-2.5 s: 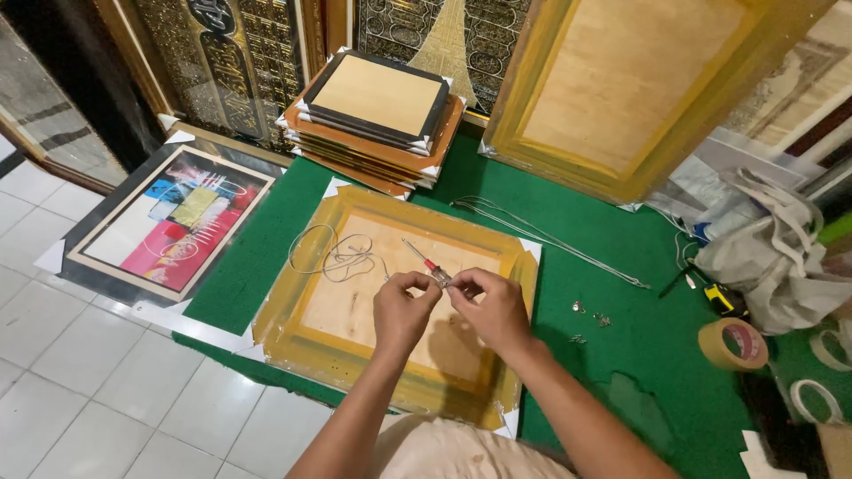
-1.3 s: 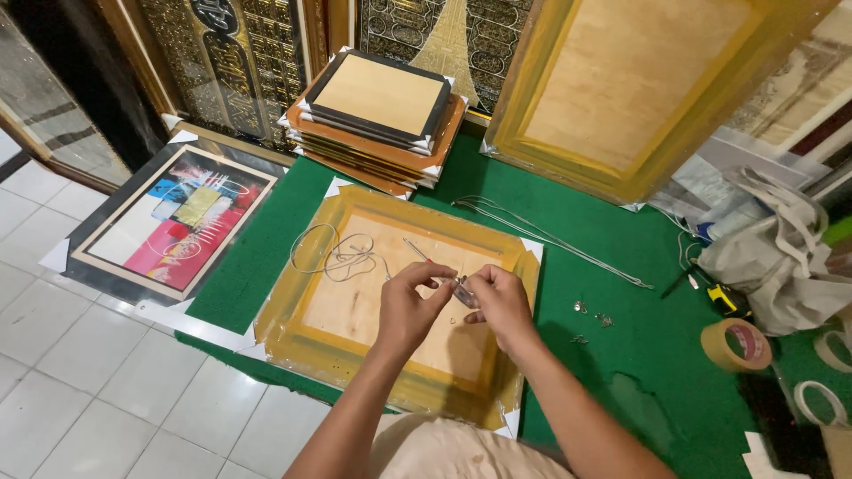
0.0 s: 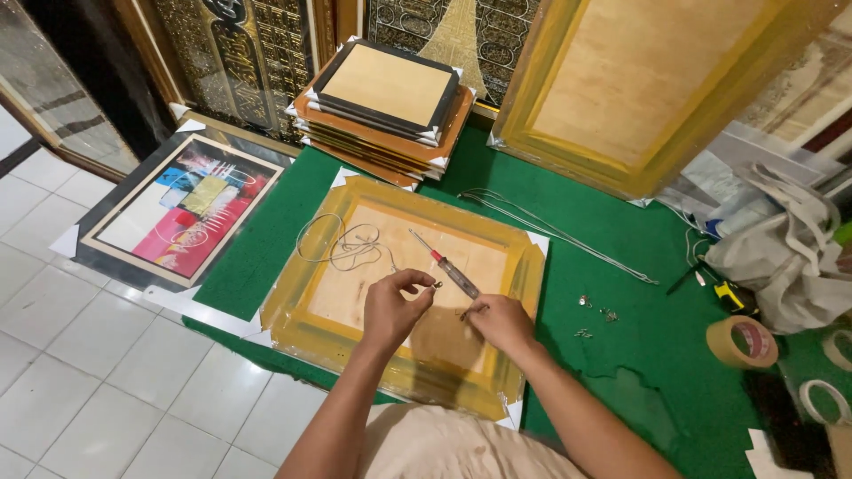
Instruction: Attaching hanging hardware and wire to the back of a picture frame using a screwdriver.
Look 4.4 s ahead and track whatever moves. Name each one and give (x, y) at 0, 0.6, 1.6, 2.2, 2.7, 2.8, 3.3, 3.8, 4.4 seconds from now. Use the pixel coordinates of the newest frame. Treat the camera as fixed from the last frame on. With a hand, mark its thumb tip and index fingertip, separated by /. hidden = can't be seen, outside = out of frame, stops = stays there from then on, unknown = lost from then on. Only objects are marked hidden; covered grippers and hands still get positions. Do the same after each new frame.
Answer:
small metal D-ring hanger: (463, 315) hidden (460, 315) (460, 315) (460, 315) (460, 315) (460, 315) (460, 315) (479, 308)
small metal D-ring hanger: (437, 285) (456, 270) (451, 268) (560, 286) (622, 317) (621, 317) (618, 310) hidden hidden
left hand: (433, 292)/(431, 283) (453, 275)/(452, 262) (456, 268)/(453, 266) (485, 302)/(482, 289) (537, 328)/(535, 322) (545, 327)/(547, 330) (534, 311)/(535, 317) (432, 312)/(432, 309) (448, 315)/(455, 317)
right hand: (470, 315)/(468, 313) (466, 267)/(451, 274) (454, 268)/(452, 271) (564, 287)/(562, 289) (626, 322)/(623, 321) (630, 321)/(625, 322) (635, 302)/(629, 299) (478, 318)/(473, 306) (487, 306)/(489, 304)

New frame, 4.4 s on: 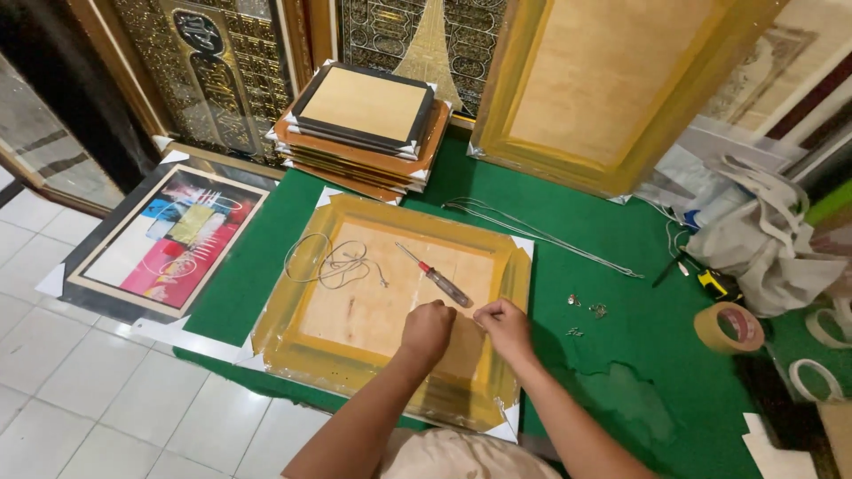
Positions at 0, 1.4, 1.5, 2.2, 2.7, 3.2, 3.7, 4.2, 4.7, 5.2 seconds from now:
small metal D-ring hanger: (469, 315) (475, 253) (476, 251) (479, 248) (479, 248) (478, 245) (479, 246) (486, 243) (487, 242) (478, 247)
left hand: (439, 324)/(446, 326) (471, 262)/(463, 244) (470, 263)/(460, 239) (475, 250)/(475, 242) (479, 253)/(478, 249) (477, 247)/(478, 250) (478, 244)/(479, 249) (480, 246)/(485, 242) (483, 242)/(472, 233) (471, 247)/(476, 241)
right hand: (475, 312)/(478, 311) (483, 249)/(484, 248) (485, 247)/(486, 244) (488, 248)/(486, 244) (487, 246)/(487, 241) (481, 249)/(486, 244) (484, 250)/(486, 247) (496, 242)/(493, 246) (489, 243)/(489, 241) (481, 255)/(489, 261)

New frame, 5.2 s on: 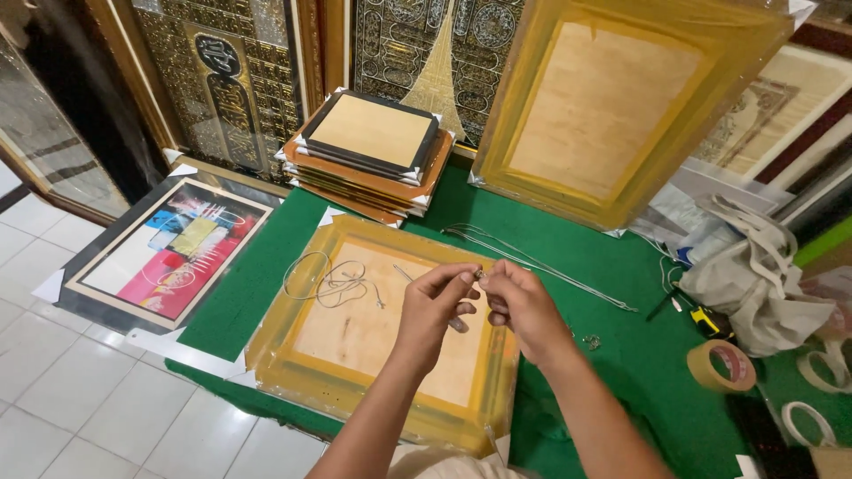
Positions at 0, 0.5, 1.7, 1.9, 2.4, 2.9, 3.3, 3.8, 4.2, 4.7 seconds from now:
small metal D-ring hanger: (478, 274) (484, 285) (487, 282) (506, 285) (598, 336) (590, 335) hidden hidden hidden hidden
small copper-toned D-ring hanger: (567, 329) (567, 329) (567, 329) (567, 329) (567, 329) (567, 329) (567, 325) (564, 315) (506, 298) (446, 289)
left hand: (470, 274)/(476, 268) (476, 286)/(483, 279) (483, 286)/(482, 297) (488, 295)/(489, 302) (543, 340)/(538, 344) (559, 385)/(553, 353) (555, 387)/(547, 357) (546, 330)/(549, 325) (501, 305)/(509, 294) (437, 297)/(442, 294)
right hand: (480, 282)/(488, 288) (488, 292)/(496, 293) (494, 280)/(491, 287) (507, 284)/(502, 289) (605, 335)/(605, 340) (595, 335)/(600, 351) (572, 332)/(575, 325) (565, 318)/(562, 311) (510, 299)/(510, 284) (445, 290)/(453, 277)

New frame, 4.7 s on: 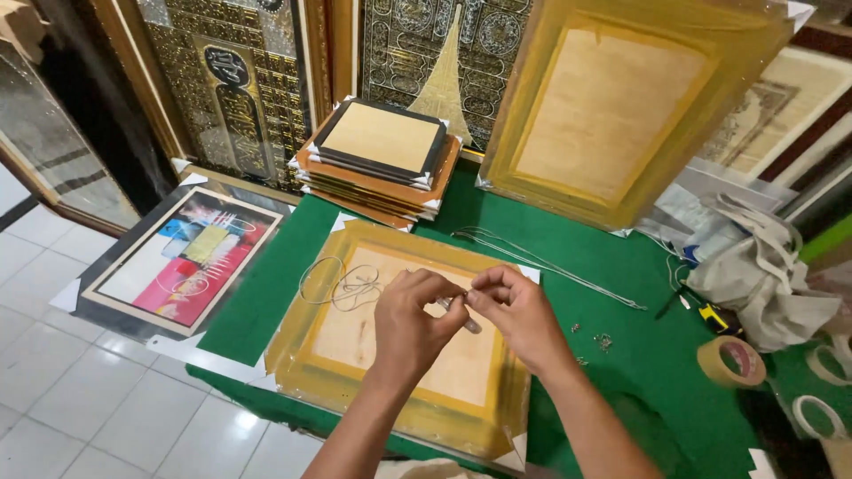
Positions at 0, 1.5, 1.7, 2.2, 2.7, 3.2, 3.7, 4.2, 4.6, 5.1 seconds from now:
small copper-toned D-ring hanger: (467, 294) (484, 294) (485, 296) (486, 290) (485, 286) (484, 283) (482, 290) (486, 289) stops
left hand: (459, 302)/(464, 298) (481, 300)/(477, 277) (481, 303)/(479, 274) (478, 295)/(484, 264) (478, 291)/(482, 254) (472, 289)/(478, 262) (473, 297)/(472, 280) (476, 295)/(469, 281) (479, 297)/(479, 273) (485, 301)/(487, 275)
right hand: (466, 294)/(472, 282) (490, 291)/(485, 302) (491, 293)/(488, 305) (486, 291)/(499, 299) (488, 288)/(498, 297) (491, 282)/(489, 295) (491, 287)/(487, 299) (488, 285)/(491, 300) (488, 293)/(495, 296) (493, 289)/(487, 295)

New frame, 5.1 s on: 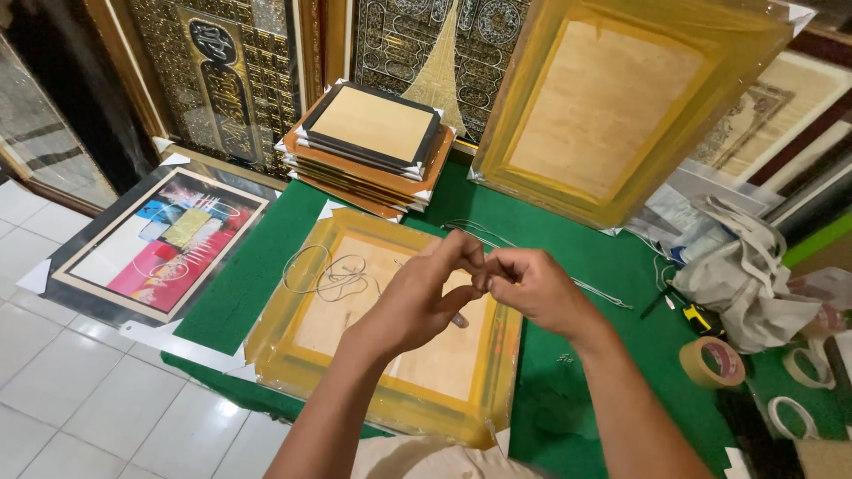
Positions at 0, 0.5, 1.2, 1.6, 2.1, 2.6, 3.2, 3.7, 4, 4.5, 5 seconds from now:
small copper-toned D-ring hanger: (485, 285) (471, 286) (470, 266) (468, 271) (459, 276) (458, 281) (455, 284) (447, 344) hidden hidden hidden
small metal D-ring hanger: hidden hidden hidden hidden hidden hidden (441, 284) (429, 304) (438, 316) stops
left hand: (480, 298)/(483, 270) (472, 291)/(454, 256) (474, 275)/(436, 252) (469, 275)/(441, 246) (456, 279)/(431, 253) (457, 287)/(430, 261) (438, 283)/(409, 265) (425, 305)/(403, 287) (433, 316)/(409, 300) stops
right hand: (488, 285)/(481, 291) (477, 285)/(467, 290) (473, 262)/(475, 261) (476, 264)/(471, 269) (466, 276)/(460, 279) (467, 281)/(465, 284) (469, 283)/(468, 290) (467, 344)/(456, 338) (451, 337)/(448, 310) (440, 322)/(439, 309) (439, 318)/(442, 308)

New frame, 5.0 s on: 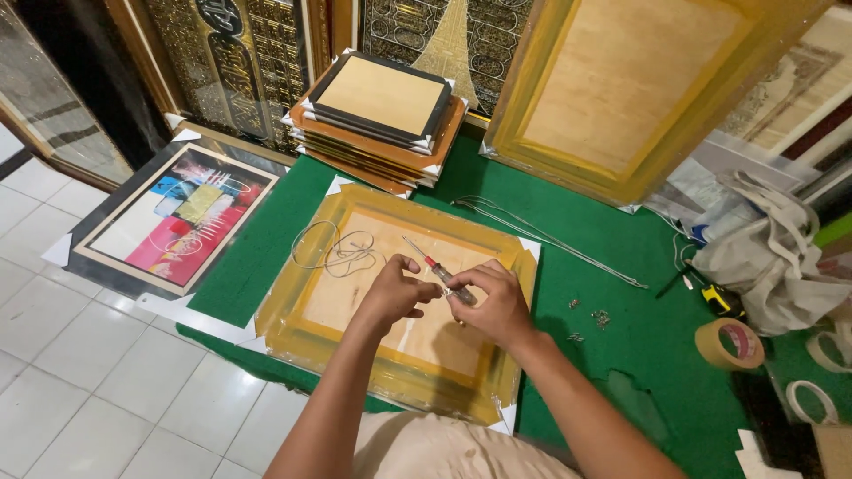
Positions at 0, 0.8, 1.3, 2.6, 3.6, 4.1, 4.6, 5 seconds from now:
small metal D-ring hanger: (447, 291) (450, 296) (452, 292) (450, 283) (604, 333) (602, 315) hidden hidden
left hand: (442, 291)/(418, 272) (440, 294)/(420, 276) (447, 289)/(420, 269) (448, 282)/(428, 262) (569, 345)/(561, 334) (566, 343)/(563, 334) (440, 312)/(443, 314) (450, 315)/(459, 305)
right hand: (447, 295)/(449, 285) (459, 295)/(449, 287) (452, 293)/(449, 290) (461, 290)/(458, 297) (606, 338)/(601, 339) (619, 320)/(612, 314) (491, 314)/(484, 309) (473, 322)/(469, 318)

